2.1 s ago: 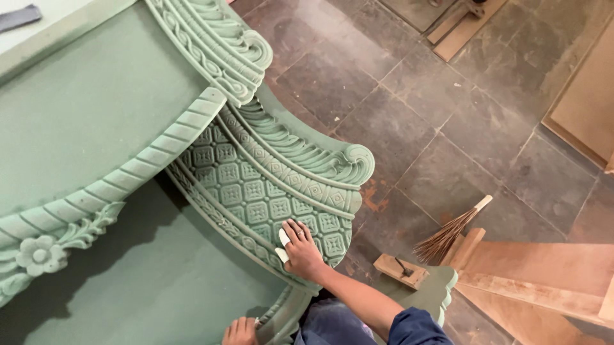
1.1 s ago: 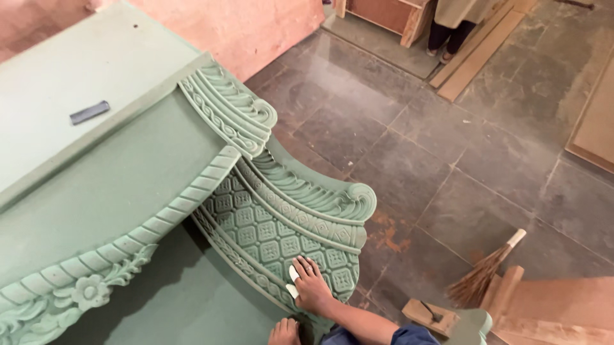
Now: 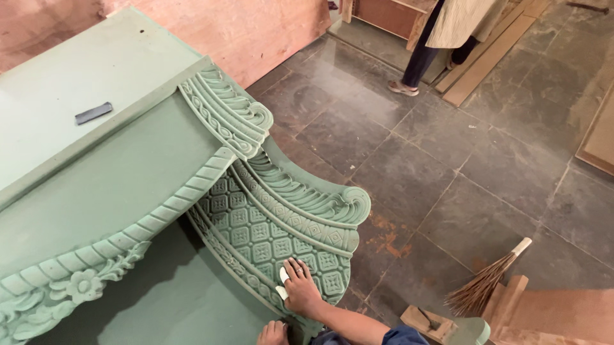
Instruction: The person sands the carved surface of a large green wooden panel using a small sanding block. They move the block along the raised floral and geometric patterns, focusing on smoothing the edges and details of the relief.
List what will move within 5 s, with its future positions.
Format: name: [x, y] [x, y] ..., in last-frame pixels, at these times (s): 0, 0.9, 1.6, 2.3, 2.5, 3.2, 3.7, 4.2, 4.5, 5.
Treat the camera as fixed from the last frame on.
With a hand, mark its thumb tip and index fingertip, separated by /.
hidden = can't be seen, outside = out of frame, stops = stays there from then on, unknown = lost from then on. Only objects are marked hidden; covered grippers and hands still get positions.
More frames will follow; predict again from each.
small brown sanding block: hidden hidden hidden [275, 322] [268, 324] [277, 316] [270, 326] [263, 336] [270, 335] [256, 341]
left hand: [292, 315]/[283, 321] [289, 324]/[286, 325] [290, 321]/[289, 319] [273, 329]/[273, 326] [270, 329]/[269, 327] [275, 323]/[275, 321] [263, 340]/[261, 340] [268, 340]/[268, 338] [274, 332]/[274, 333] [288, 308]/[287, 302]
right hand: [281, 290]/[288, 278] [292, 298]/[292, 278] [296, 300]/[294, 274] [291, 294]/[287, 279] [291, 292]/[286, 277] [291, 291]/[286, 272] [292, 293]/[287, 275] [287, 293]/[281, 277] [290, 291]/[282, 274] [293, 291]/[288, 272]

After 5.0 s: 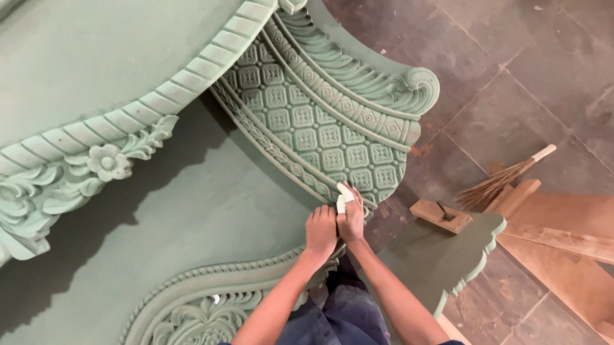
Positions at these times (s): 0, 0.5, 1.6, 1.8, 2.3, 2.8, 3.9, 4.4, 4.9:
small brown sanding block: [298, 246] [282, 249] [264, 272] [242, 282] [274, 278] [259, 279] [172, 299] [182, 294] [193, 289]
left hand: [334, 222]/[334, 216] [287, 256]/[288, 251] [252, 277]/[254, 270] [234, 282]/[234, 276] [262, 292]/[262, 288] [246, 283]/[247, 279] [168, 310]/[168, 305] [165, 298]/[165, 291] [196, 306]/[201, 293]
right hand: [344, 207]/[343, 187] [340, 212]/[341, 198] [334, 218]/[334, 204] [332, 219]/[332, 205] [309, 249]/[307, 233] [290, 256]/[288, 242] [277, 259]/[274, 246] [275, 258]/[272, 244] [284, 261]/[282, 244]

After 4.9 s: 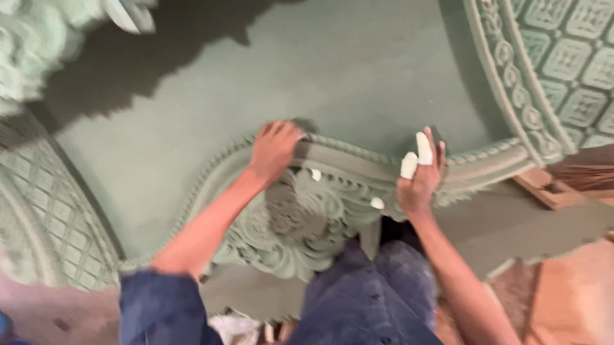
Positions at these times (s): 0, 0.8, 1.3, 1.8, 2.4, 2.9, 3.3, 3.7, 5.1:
small brown sanding block: [301, 137] [499, 132] [473, 140] [439, 144] [456, 125] [438, 156] [459, 124] [495, 118] [268, 128]
left hand: [299, 154]/[307, 145] [470, 150]/[481, 137] [456, 150]/[458, 143] [447, 147]/[449, 142] [448, 138]/[447, 129] [434, 141]/[448, 144] [383, 156]/[375, 130] [396, 151]/[369, 134] [232, 206]/[219, 200]
right hand: [416, 157]/[425, 138] [570, 156]/[577, 135] [575, 158]/[576, 139] [584, 161]/[586, 141] [537, 216]/[542, 193] [482, 195]/[479, 178] [469, 133]/[464, 121] [496, 126]/[493, 116] [286, 126]/[272, 125]

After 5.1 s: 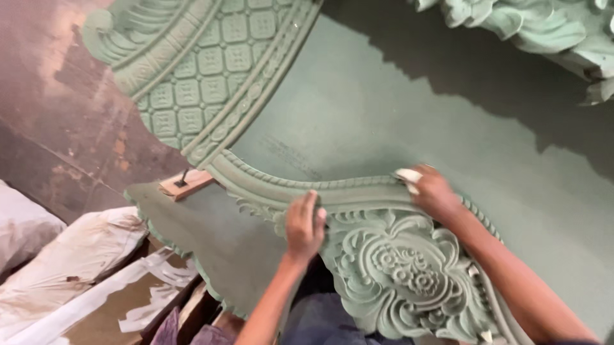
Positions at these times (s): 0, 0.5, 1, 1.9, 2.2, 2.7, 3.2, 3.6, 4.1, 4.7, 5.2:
small brown sanding block: [400, 176] [350, 189] [318, 197] [437, 199] [468, 229] [483, 233] [453, 182] [374, 169] [296, 187] [251, 166] [274, 186]
left hand: [324, 208]/[313, 189] [300, 212]/[294, 198] [309, 211]/[300, 194] [346, 192]/[339, 174] [381, 188]/[375, 175] [373, 192]/[362, 187] [368, 191]/[364, 176] [273, 181]/[270, 169] [227, 176]/[226, 163] stops
right hand: [418, 192]/[409, 180] [379, 199]/[371, 189] [343, 205]/[333, 193] [444, 225]/[438, 212] [476, 249]/[474, 230] [484, 257]/[485, 238] [460, 198]/[449, 182] [386, 186]/[371, 170] [298, 201]/[289, 182] [271, 190]/[265, 175] [271, 196]/[267, 180]

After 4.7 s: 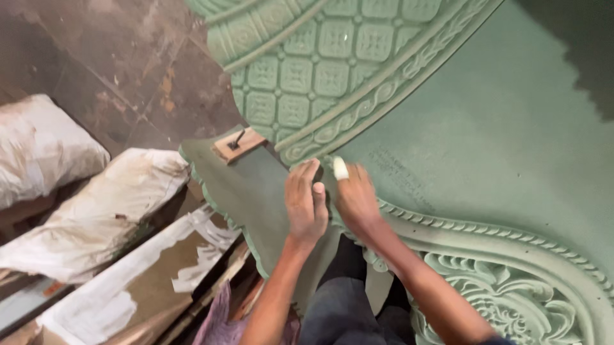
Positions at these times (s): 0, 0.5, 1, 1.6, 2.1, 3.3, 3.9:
small brown sanding block: [331, 164] [363, 196] [365, 179] [324, 172] hidden [388, 174] [531, 192]
left hand: [322, 189]/[318, 168] [320, 187]/[316, 167] [316, 197]/[312, 174] [329, 215]/[320, 189] [328, 209]/[316, 176] [354, 195]/[341, 163] [433, 216]/[408, 184]
right hand: [353, 196]/[349, 178] [359, 207]/[355, 187] [359, 196]/[360, 178] [341, 187]/[351, 171] [316, 188]/[326, 156] [373, 207]/[390, 170] [500, 200]/[540, 178]

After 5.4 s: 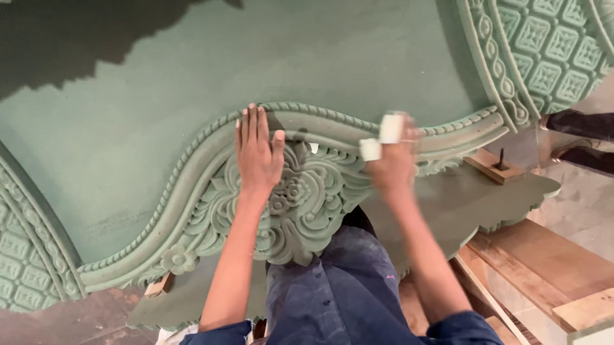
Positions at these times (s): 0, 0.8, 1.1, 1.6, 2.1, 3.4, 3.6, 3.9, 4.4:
small brown sanding block: hidden [404, 123] [467, 108] [451, 145] [373, 139] [468, 95] [461, 83] [464, 83] [434, 85]
left hand: [282, 133]/[261, 109] [355, 139]/[340, 112] [350, 141]/[344, 115] [405, 152]/[399, 127] [370, 143]/[372, 137] [452, 100]/[457, 95] [456, 88]/[457, 85] [480, 70]/[479, 63] [433, 87]/[430, 85]
right hand: [375, 137]/[404, 107] [385, 148]/[410, 116] [452, 127]/[469, 103] [478, 134]/[481, 120] [417, 171]/[403, 156] [460, 121]/[462, 120] stops

